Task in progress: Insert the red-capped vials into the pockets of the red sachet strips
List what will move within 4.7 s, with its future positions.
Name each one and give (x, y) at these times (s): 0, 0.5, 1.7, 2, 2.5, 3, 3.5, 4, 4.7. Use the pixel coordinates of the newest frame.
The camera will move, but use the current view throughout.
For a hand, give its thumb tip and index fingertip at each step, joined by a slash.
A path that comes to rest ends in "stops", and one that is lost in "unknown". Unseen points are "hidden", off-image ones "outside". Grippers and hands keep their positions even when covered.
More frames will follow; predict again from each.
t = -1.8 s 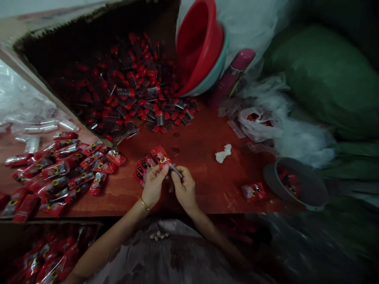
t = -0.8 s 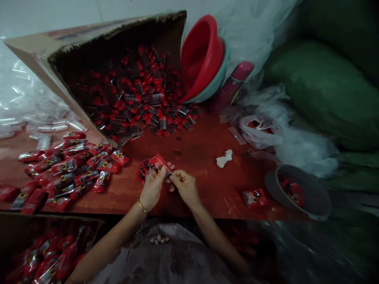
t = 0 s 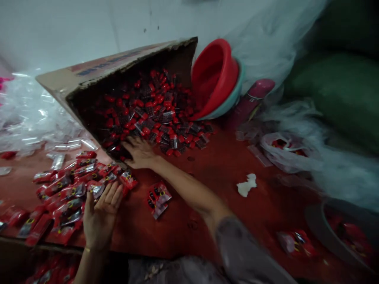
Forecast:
left hand: (95, 191)/(112, 184) (165, 213)/(163, 194) (168, 207)/(167, 193) (165, 207)/(163, 197) (167, 203)/(164, 193) (161, 201)/(163, 194) (161, 206)/(155, 188) (165, 203)/(165, 202) (162, 195)/(159, 199)
right hand: (127, 162)/(123, 145) (160, 159)/(153, 149) (226, 182)/(217, 179) (218, 191)/(209, 188) (216, 190)/(209, 187) (212, 189)/(206, 186) (169, 198)/(166, 204) (172, 202)/(171, 212) (187, 196)/(191, 187)

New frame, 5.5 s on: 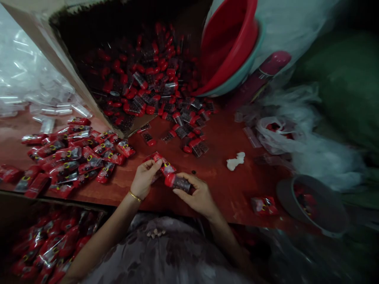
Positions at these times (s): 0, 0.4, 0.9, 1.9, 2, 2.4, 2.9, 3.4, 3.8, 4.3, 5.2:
red printed sachet sleeve: (164, 164) (163, 164) (163, 155) (155, 159) (147, 157) hidden hidden hidden hidden hidden hidden
red-capped vial: (178, 183) (178, 178) (176, 169) (162, 165) (154, 163) hidden hidden hidden hidden hidden hidden
red printed sachet sleeve: hidden hidden hidden hidden hidden (158, 161) (159, 161) (167, 154) (166, 161) stops
red-capped vial: hidden hidden hidden hidden hidden (192, 149) (189, 165) (193, 164) (193, 164) (192, 167) (180, 176)
left hand: (164, 161)/(161, 164) (170, 166)/(167, 164) (170, 165)/(169, 162) (165, 167)/(167, 170) (155, 165)/(157, 168) (106, 147)/(119, 148) (157, 165)/(160, 161) (166, 164)/(160, 152) (167, 163)/(164, 164) (170, 157)/(166, 158) (173, 166)/(171, 162)
right hand: (176, 188)/(176, 177) (175, 183)/(176, 172) (173, 174)/(175, 165) (161, 170)/(168, 171) (154, 167)/(161, 166) (192, 152)/(195, 144) (185, 167)/(184, 161) (172, 160)/(167, 166) (171, 163)/(167, 170) (191, 169)/(193, 166) (177, 178)/(176, 178)

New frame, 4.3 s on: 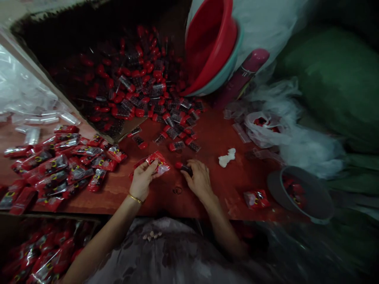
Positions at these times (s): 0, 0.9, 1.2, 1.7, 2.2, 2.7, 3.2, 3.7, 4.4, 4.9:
red printed sachet sleeve: (158, 164) (159, 165) (160, 157) (156, 157) (148, 156) (144, 164) hidden hidden hidden hidden
red-capped vial: (184, 168) (172, 178) (172, 173) (169, 168) (158, 167) (151, 169) hidden hidden hidden hidden
red printed sachet sleeve: hidden hidden hidden hidden hidden hidden (151, 164) (153, 163) (155, 166) (159, 162)
red-capped vial: hidden hidden hidden hidden hidden hidden (176, 153) (181, 161) stops
left hand: (159, 161)/(157, 161) (163, 169)/(161, 165) (165, 171)/(163, 167) (163, 167)/(165, 169) (158, 163)/(163, 165) (151, 168)/(154, 174) (103, 149)/(113, 147) (151, 168)/(153, 163) (153, 164)/(154, 159) (161, 165)/(161, 164)
right hand: (183, 170)/(186, 167) (168, 180)/(168, 180) (168, 175)/(168, 174) (167, 173)/(167, 171) (165, 175)/(164, 173) (150, 174)/(154, 176) (172, 156)/(173, 147) (167, 170)/(165, 165) (158, 171)/(158, 165) (166, 164)/(163, 175)

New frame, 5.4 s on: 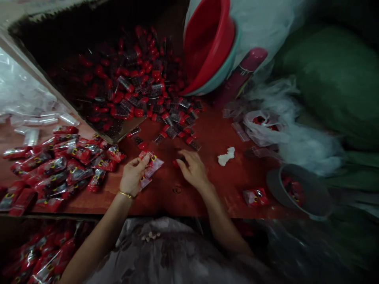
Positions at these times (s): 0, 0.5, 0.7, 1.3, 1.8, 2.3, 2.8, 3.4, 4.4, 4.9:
red printed sachet sleeve: (151, 163) (156, 162) (159, 163) (156, 164) (157, 160) (158, 156) (154, 157) (152, 155) (152, 162) (143, 162)
red-capped vial: (181, 163) (184, 171) (181, 181) (171, 175) (171, 171) (172, 167) (163, 165) (160, 166) (159, 171) (146, 168)
left hand: (152, 157)/(147, 160) (153, 158)/(151, 162) (157, 160)/(156, 163) (156, 161)/(154, 163) (164, 167)/(162, 166) (163, 165)/(157, 168) (164, 163)/(163, 166) (162, 165)/(167, 163) (159, 163)/(164, 163) (144, 163)/(149, 162)
right hand: (176, 162)/(175, 153) (181, 173)/(183, 169) (183, 178)/(180, 176) (173, 175)/(173, 171) (170, 171)/(170, 170) (172, 168)/(171, 167) (170, 168)/(166, 166) (165, 173)/(165, 173) (164, 178)/(162, 172) (151, 171)/(154, 173)

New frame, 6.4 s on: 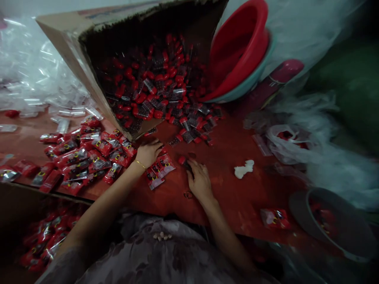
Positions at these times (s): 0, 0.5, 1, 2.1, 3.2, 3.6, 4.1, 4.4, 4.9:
red printed sachet sleeve: (166, 163) (167, 164) (165, 166) (166, 165) (171, 170) (170, 169) (170, 167) (170, 163) (174, 163)
red-capped vial: (185, 163) (188, 163) (188, 164) (188, 166) (182, 184) (182, 180) (184, 177) (185, 175) (182, 176)
left hand: (161, 150)/(165, 144) (169, 170)/(167, 164) (166, 167)/(167, 167) (167, 162)/(163, 167) (169, 163)/(166, 164) (169, 164)/(166, 166) (174, 167)/(170, 167) (177, 169)/(171, 170) (182, 173)/(179, 172)
right hand: (190, 171)/(187, 161) (190, 169)/(191, 160) (189, 172)/(188, 165) (182, 169)/(181, 166) (191, 186)/(184, 182) (190, 188)/(183, 178) (186, 186)/(182, 176) (186, 184)/(182, 175) (188, 177)/(190, 163)

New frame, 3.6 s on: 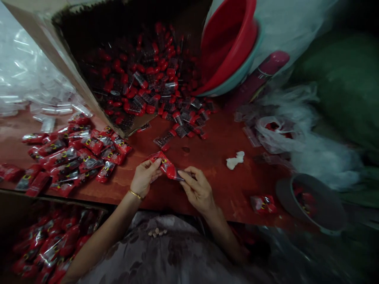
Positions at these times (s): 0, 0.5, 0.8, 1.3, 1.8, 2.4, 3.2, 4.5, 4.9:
red printed sachet sleeve: (164, 164) (164, 162) (164, 159) (168, 158) (179, 167) (170, 156) (169, 154) (131, 150) (132, 153)
red-capped vial: (176, 174) (177, 172) (179, 169) (175, 170) (179, 175) (178, 167) (178, 165) (140, 157) (141, 159)
left hand: (163, 159)/(160, 161) (168, 162)/(163, 162) (170, 163)/(165, 165) (175, 167)/(173, 166) (180, 178)/(178, 176) (169, 161)/(172, 172) (172, 159)/(176, 167) (144, 157)/(151, 158) (142, 161)/(150, 160)
right hand: (184, 182)/(177, 173) (180, 180)/(176, 170) (180, 178)/(176, 170) (181, 170)/(183, 157) (193, 161)/(191, 158) (182, 175)/(178, 178) (181, 172)/(177, 176) (143, 167)/(148, 172) (145, 167)/(148, 173)

